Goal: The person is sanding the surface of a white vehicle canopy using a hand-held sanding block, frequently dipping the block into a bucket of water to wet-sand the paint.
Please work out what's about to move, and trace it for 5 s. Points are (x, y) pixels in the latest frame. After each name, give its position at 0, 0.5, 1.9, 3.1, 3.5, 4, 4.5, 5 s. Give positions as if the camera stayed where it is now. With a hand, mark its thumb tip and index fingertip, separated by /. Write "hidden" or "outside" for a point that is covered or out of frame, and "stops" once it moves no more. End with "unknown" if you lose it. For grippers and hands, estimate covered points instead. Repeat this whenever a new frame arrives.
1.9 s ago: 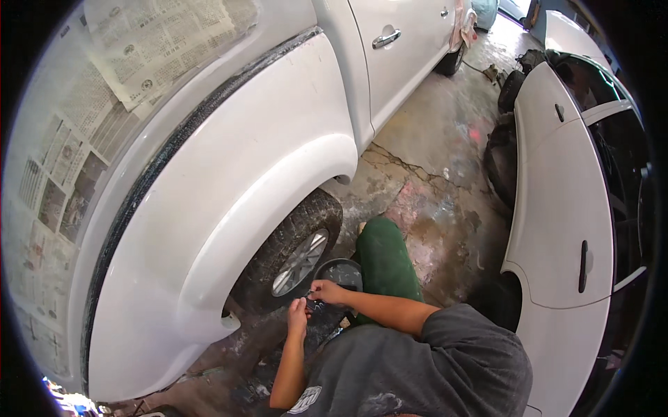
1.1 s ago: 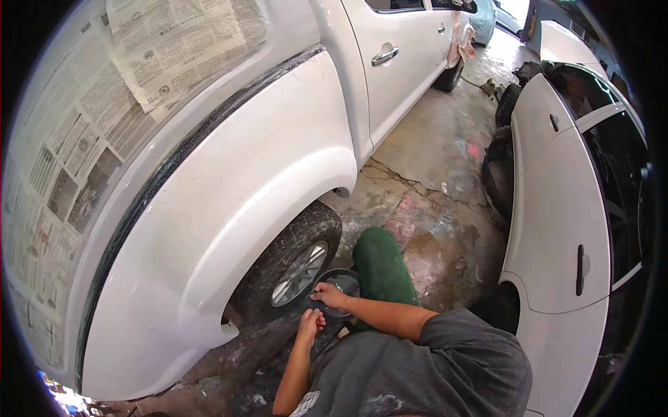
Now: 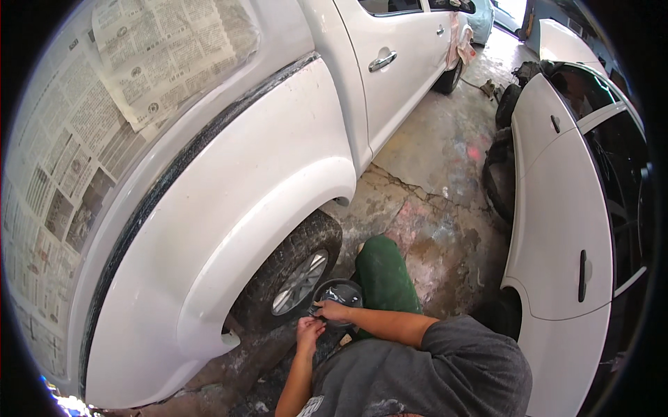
yellow sanding block wrapped in dark sandpaper: (315, 310) (320, 316) (144, 180) (116, 228) (131, 200) (156, 164) (172, 144) (157, 164)
left hand: (318, 322)/(313, 318) (278, 333)/(269, 325) (69, 298)/(50, 308) unknown
right hand: (311, 317)/(309, 315) (319, 321)/(318, 317) (145, 184)/(140, 185) (123, 220)/(119, 222) (133, 200)/(129, 202) (156, 167)/(150, 168) (169, 152)/(165, 151) (157, 168)/(156, 165)

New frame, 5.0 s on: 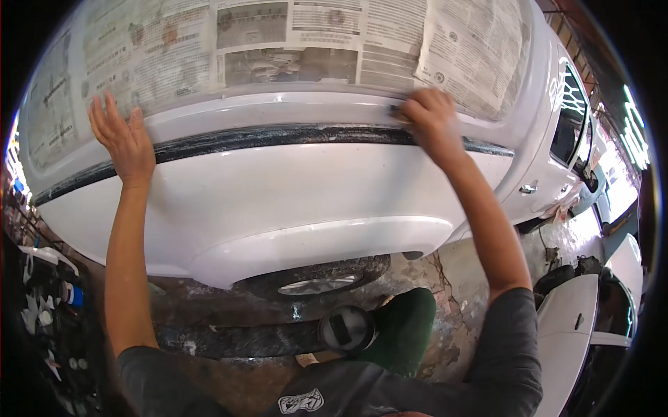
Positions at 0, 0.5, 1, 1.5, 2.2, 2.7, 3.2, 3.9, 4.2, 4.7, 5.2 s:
yellow sanding block wrapped in dark sandpaper: (400, 113) (394, 119) (364, 116) (374, 111) (393, 113) (359, 106) (442, 141) (344, 315) (341, 311) (339, 309) (344, 317)
right hand: (395, 115)/(400, 113) (387, 118)/(399, 111) (362, 117)/(373, 101) (367, 114)/(385, 98) (369, 116)/(396, 106) (339, 111)/(368, 103) (423, 142)/(444, 147) (340, 320)/(348, 314) (337, 317)/(344, 311) (335, 316)/(343, 309) (340, 325)/(343, 318)

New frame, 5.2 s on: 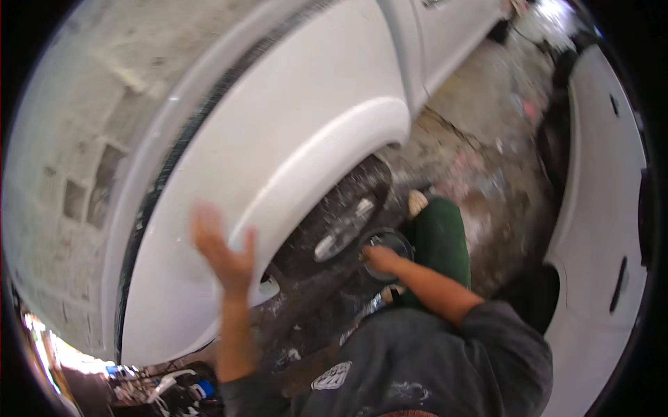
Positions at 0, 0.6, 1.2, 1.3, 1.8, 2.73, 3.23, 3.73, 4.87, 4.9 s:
yellow sanding block wrapped in dark sandpaper: (364, 254) (382, 264) (372, 254) (371, 253) (365, 246) (405, 280) (391, 250) (400, 208) (194, 108) (183, 129)
left hand: (254, 228)/(221, 209) (380, 252)/(387, 257) (367, 249)/(382, 259) (364, 248)/(381, 257) (353, 256)/(364, 255) (384, 266)/(382, 262) (391, 257)/(387, 243) (363, 220)/(347, 196) (181, 175)/(156, 145) (181, 174)/(156, 146)
right hand: (365, 265)/(365, 255) (379, 272)/(379, 262) (373, 270)/(374, 259) (371, 268)/(371, 259) (372, 251)/(372, 253) (400, 285)/(405, 276) (385, 235)/(376, 243) (398, 189)/(391, 197) (199, 124)/(183, 112) (193, 138)/(174, 126)

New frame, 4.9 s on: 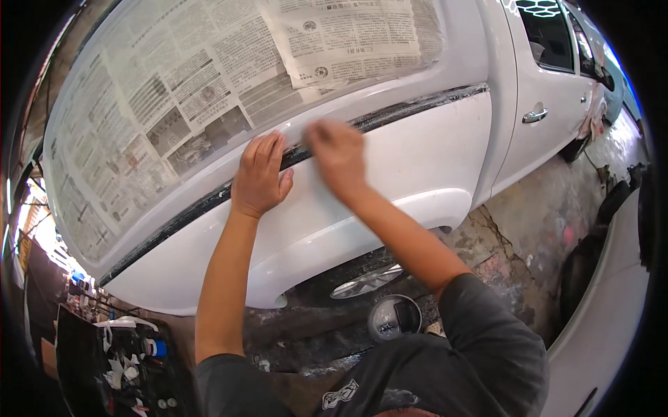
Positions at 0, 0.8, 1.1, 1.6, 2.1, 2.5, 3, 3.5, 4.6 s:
yellow sanding block wrapped in dark sandpaper: (310, 139) (283, 160) (299, 144) (297, 141) (356, 120) (382, 112) (412, 145) (455, 213) (306, 124)
left hand: (285, 173)/(281, 138) (288, 177)/(277, 148) (288, 178)/(277, 147) (288, 179)/(276, 148) (289, 177)/(278, 143) (290, 175)/(287, 146) (318, 168)/(304, 134) (394, 127)/(377, 97) (280, 163)/(271, 137)
right hand: (314, 151)/(305, 133) (304, 164)/(292, 145) (312, 152)/(302, 133) (317, 146)/(308, 128) (355, 134)/(347, 116) (375, 125)/(369, 107) (413, 159)/(410, 138) (453, 220)/(451, 205) (321, 133)/(306, 122)

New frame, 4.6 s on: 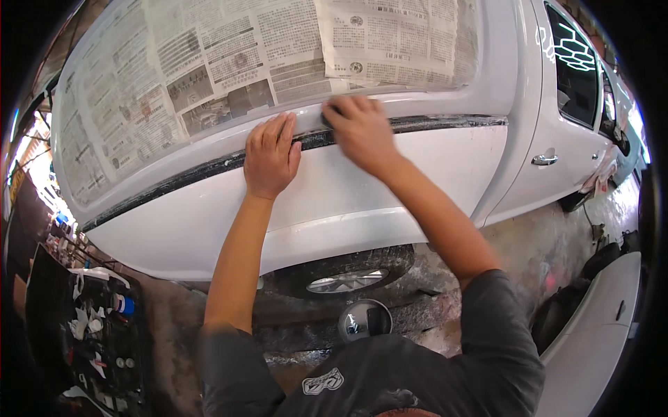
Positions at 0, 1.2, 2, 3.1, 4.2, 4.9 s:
yellow sanding block wrapped in dark sandpaper: (331, 113) (340, 122) (362, 111) (408, 235) (434, 369) (438, 359)
left hand: (295, 144)/(294, 116) (289, 144)/(285, 118) (256, 157)/(246, 129) (324, 153)/(307, 116) (353, 160)/(350, 120) (237, 181)/(222, 149)
right hand: (343, 125)/(331, 111) (343, 128)/(335, 115) (358, 125)/(351, 108) (406, 242)/(412, 227) (432, 363)/(433, 365) (434, 353)/(435, 354)

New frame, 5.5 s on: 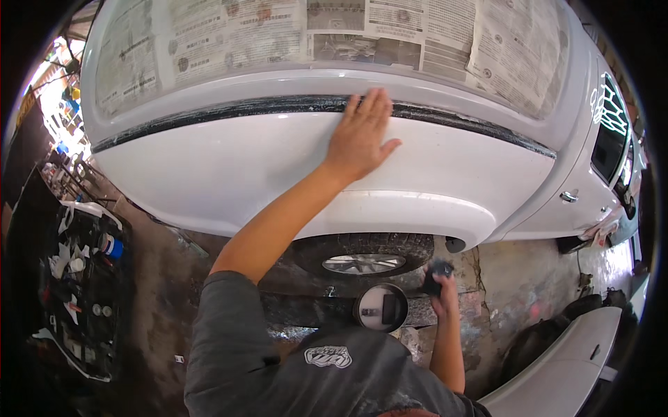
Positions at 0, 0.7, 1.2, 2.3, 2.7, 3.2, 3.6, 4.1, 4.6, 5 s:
yellow sanding block wrapped in dark sandpaper: (437, 276) (347, 78) (320, 76) (376, 181) (371, 265) (322, 109) (243, 91) (277, 91) (313, 87) (297, 88)
left hand: (396, 139)/(383, 97) (282, 109)/(257, 80) (278, 117)/(253, 85) (274, 117)/(248, 87) (366, 124)/(339, 83) (256, 127)/(252, 91) (212, 132)/(211, 102) stops
right hand: (440, 276)/(441, 264) (342, 84)/(358, 73) (312, 83)/(326, 74) (376, 175)/(380, 170) (371, 263)/(374, 257) (330, 130)/(330, 106) (249, 112)/(249, 96) (278, 113)/(277, 96) (300, 104)/(301, 90) (293, 103)/(291, 89)

